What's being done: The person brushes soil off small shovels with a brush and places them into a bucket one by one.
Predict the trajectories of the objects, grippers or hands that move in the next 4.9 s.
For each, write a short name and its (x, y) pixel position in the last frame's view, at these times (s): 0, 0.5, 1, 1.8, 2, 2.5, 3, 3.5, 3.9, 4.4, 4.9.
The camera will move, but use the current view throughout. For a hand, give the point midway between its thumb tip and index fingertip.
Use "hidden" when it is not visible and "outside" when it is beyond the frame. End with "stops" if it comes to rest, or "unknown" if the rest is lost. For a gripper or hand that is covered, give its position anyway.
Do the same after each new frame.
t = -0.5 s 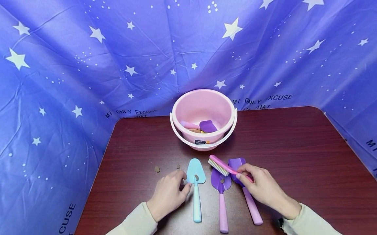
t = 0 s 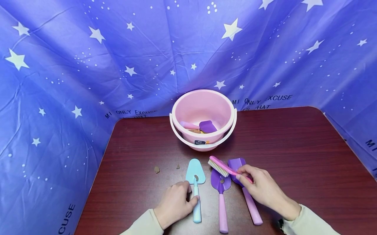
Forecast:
pink scrub brush: (226, 168) (226, 170) (225, 170) (225, 171) (224, 171) (224, 171) (223, 171) (221, 171) (218, 172) (212, 174) (204, 176)
light blue shovel: (196, 187) (196, 187) (196, 187) (195, 187) (195, 187) (193, 186) (192, 185) (187, 184) (184, 181) stops
left hand: (198, 197) (199, 199) (202, 202) (197, 202) (195, 202) (192, 198) (189, 195) (185, 193) (181, 191) stops
right hand: (243, 177) (243, 177) (242, 178) (241, 178) (241, 179) (240, 179) (239, 178) (237, 179) (233, 179) (226, 181) (215, 183)

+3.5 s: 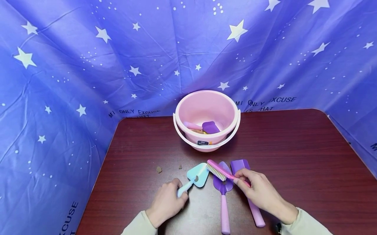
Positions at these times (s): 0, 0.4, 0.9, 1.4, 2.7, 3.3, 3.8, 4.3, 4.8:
pink scrub brush: (224, 172) (221, 173) (215, 174) (207, 176) (202, 178) (206, 174) (208, 170) (198, 181) (198, 181)
light blue shovel: (190, 184) (187, 182) (185, 181) (185, 182) (184, 183) (183, 186) stops
left hand: (187, 193) (184, 192) (182, 191) (181, 192) (181, 194) (179, 197) stops
right hand: (240, 181) (236, 180) (229, 182) (218, 184) (214, 185) (217, 181) (219, 176) (209, 187) (209, 188)

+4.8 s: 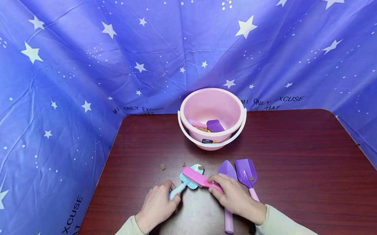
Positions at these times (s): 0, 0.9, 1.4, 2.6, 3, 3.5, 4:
pink scrub brush: (203, 180) (209, 172) (214, 166) (203, 186) (206, 182) (213, 175) (217, 168)
right hand: (214, 187) (219, 178) (226, 172) (214, 190) (216, 186) (222, 179) (228, 174)

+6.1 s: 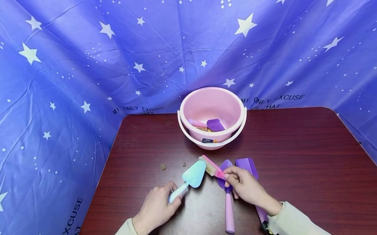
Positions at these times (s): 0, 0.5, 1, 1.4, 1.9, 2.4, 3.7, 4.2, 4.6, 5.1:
pink scrub brush: (219, 172) (222, 170) (227, 170) (235, 170) (242, 169) (246, 166) (256, 159) (260, 156) stops
light blue shovel: (187, 184) (185, 184) (184, 181) (183, 177) (180, 166) (181, 152) (200, 124) (206, 119) (208, 119) (212, 122)
left hand: (183, 198) (181, 197) (179, 195) (177, 190) (173, 180) (173, 164) (192, 129) (199, 123) (203, 121) (210, 124)
right hand: (228, 177) (234, 177) (240, 177) (248, 178) (255, 176) (260, 173) (272, 166) (276, 162) stops

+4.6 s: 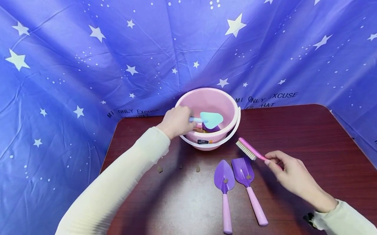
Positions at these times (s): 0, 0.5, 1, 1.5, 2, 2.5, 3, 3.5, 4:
light blue shovel: (201, 120) (206, 123) (210, 127) stops
left hand: (197, 122) (204, 125) (207, 126) (207, 126) (203, 124) (198, 118) (194, 124) (195, 141) (202, 160)

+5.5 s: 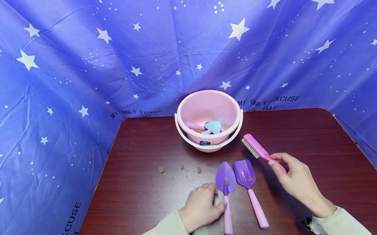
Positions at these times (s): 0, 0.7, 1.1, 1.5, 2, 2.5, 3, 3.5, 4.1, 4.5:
pink scrub brush: (263, 153) (264, 153) (264, 154) (264, 155) (264, 155) (263, 155) (263, 155) (263, 156) (259, 159) (252, 165)
pointed purple shovel with pink handle: (226, 195) (226, 194) (226, 194) (226, 195) (225, 195) (221, 194) (217, 193) (211, 194) (200, 190) (197, 187)
left hand: (226, 201) (232, 210) (234, 212) (232, 211) (228, 213) (223, 210) (215, 207) (209, 206) (198, 202) (195, 200)
right hand: (277, 160) (278, 161) (277, 162) (277, 162) (277, 163) (276, 163) (276, 163) (276, 164) (273, 168) (266, 173)

